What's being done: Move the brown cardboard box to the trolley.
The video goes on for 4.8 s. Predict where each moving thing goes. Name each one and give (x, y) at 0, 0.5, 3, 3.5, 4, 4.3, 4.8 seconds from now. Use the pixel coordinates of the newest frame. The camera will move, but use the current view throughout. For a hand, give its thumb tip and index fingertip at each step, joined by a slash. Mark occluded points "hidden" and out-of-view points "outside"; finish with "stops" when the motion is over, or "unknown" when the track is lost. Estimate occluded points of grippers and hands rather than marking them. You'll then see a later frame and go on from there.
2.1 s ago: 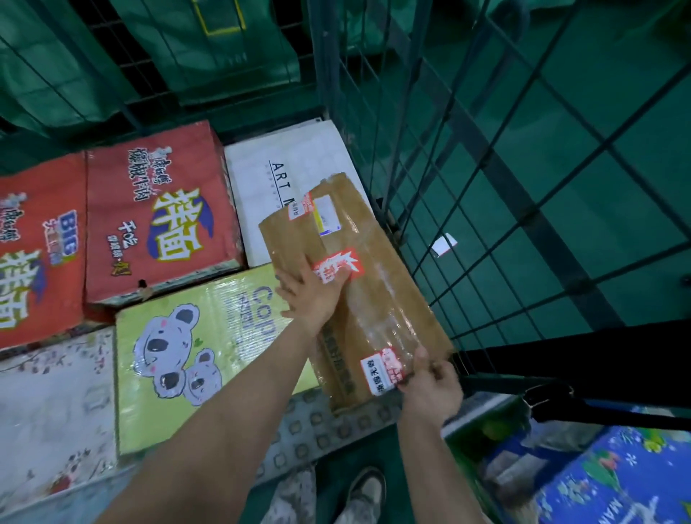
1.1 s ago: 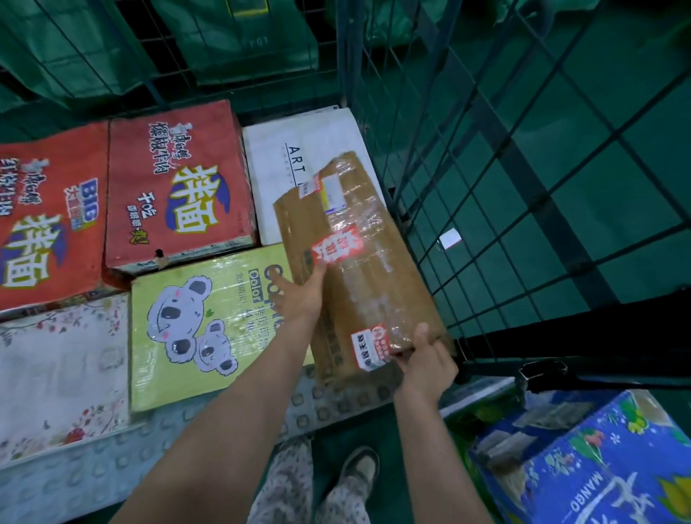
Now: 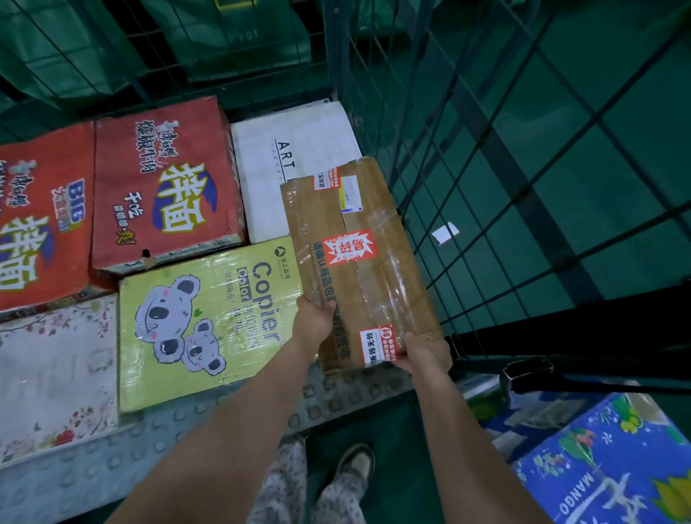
brown taped box with red stickers: (362, 263) (364, 267) hidden (370, 262) (369, 266) (364, 273) (344, 286)
left hand: (332, 300)/(315, 300) (339, 317)/(313, 300) unknown

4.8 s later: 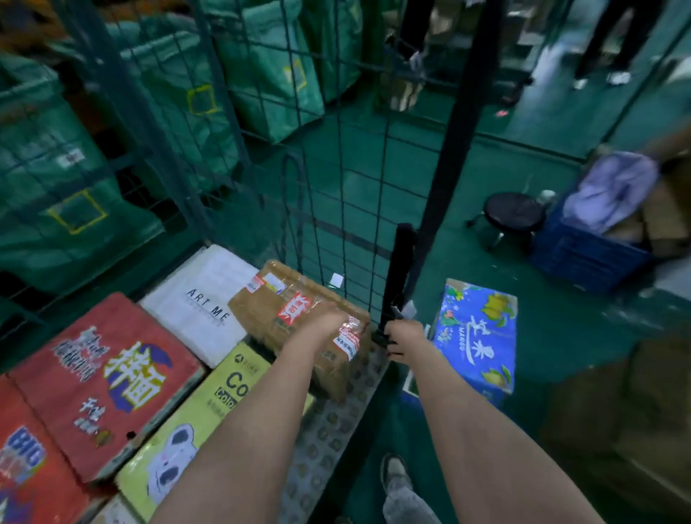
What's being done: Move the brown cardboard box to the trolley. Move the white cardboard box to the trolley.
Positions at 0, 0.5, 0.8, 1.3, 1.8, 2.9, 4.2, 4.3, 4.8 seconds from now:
left hand: (347, 316)/(337, 307) (458, 394)/(460, 392) (641, 494)/(648, 497) outside outside outside outside outside outside
right hand: (376, 327)/(382, 328) (480, 429)/(478, 427) outside outside unknown

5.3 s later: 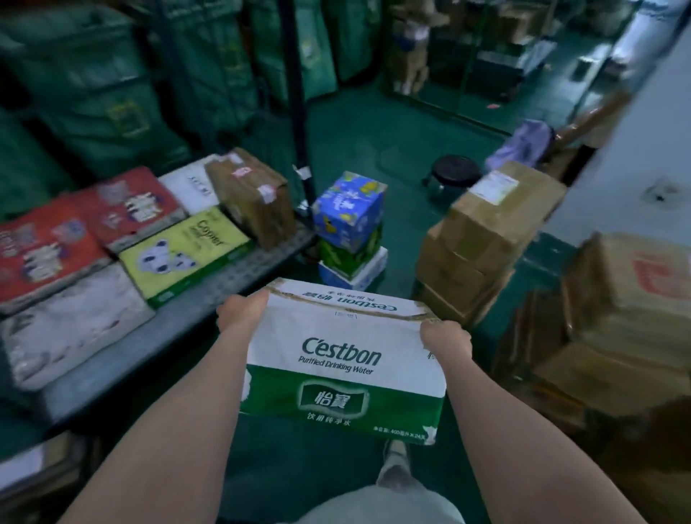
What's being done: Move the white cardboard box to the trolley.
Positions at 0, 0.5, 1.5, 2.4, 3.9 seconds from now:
white and green Cestbon box: (343, 359) (263, 292) (76, 218) outside outside
left hand: (263, 292)/(243, 304) (159, 274)/(143, 299) outside outside outside
right hand: (426, 324)/(439, 333) (324, 235)/(324, 242) (159, 194)/(160, 198) (51, 149)/(76, 164) (6, 169)/(13, 166)

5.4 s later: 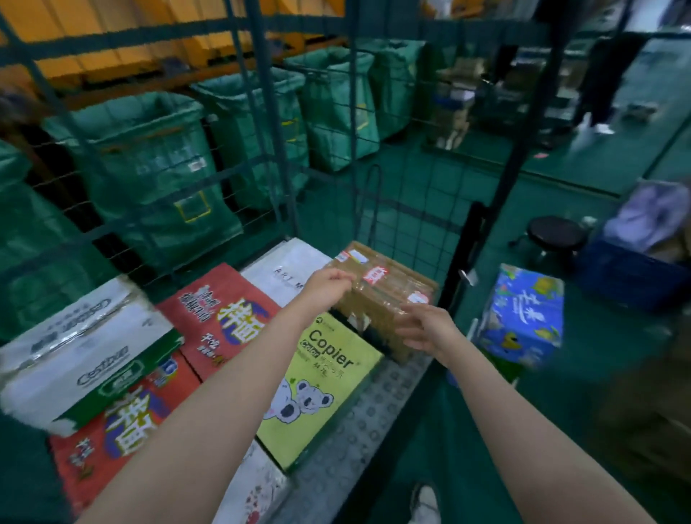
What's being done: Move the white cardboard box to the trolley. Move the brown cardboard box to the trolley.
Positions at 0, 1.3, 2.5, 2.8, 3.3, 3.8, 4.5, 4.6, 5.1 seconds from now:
left hand: (347, 282)/(358, 280) outside outside outside outside outside outside outside outside
right hand: (406, 311)/(397, 309) outside outside outside outside outside outside outside unknown

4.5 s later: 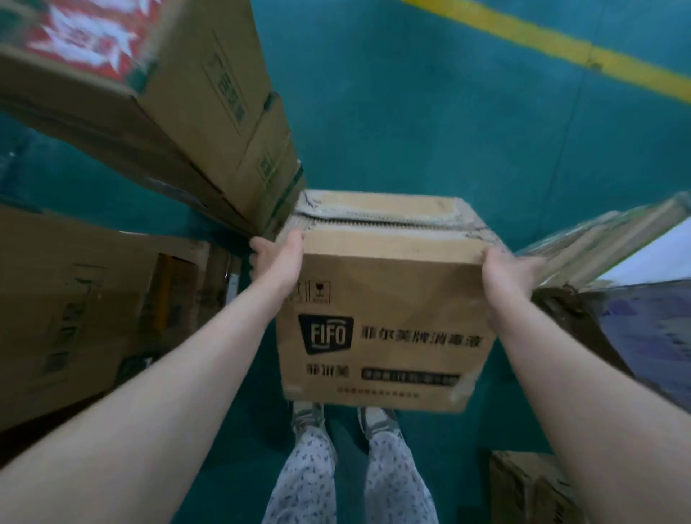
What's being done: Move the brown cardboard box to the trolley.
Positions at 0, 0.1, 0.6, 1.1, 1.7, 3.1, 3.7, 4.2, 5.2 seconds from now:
brown FIFO cardboard box: (387, 303) (386, 312) (375, 259) (336, 438) outside outside hidden hidden outside
right hand: (500, 249)/(517, 257) (511, 255)/(531, 265) outside unknown

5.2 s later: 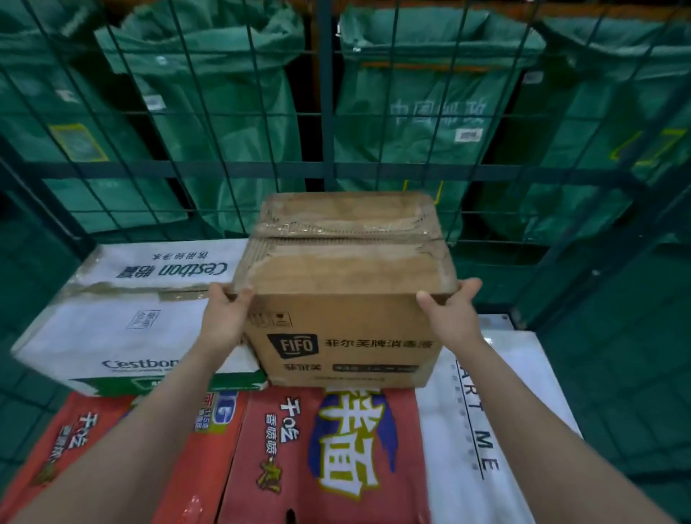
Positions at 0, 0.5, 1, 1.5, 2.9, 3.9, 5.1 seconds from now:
brown FIFO cardboard box: (345, 290) (346, 293) (348, 293) (357, 311) (357, 311) hidden hidden
left hand: (249, 282)/(239, 290) (256, 314)/(237, 313) (294, 342)/(285, 313) unknown
right hand: (421, 290)/(448, 288) (435, 311)/(474, 294) (510, 323)/(522, 283) unknown

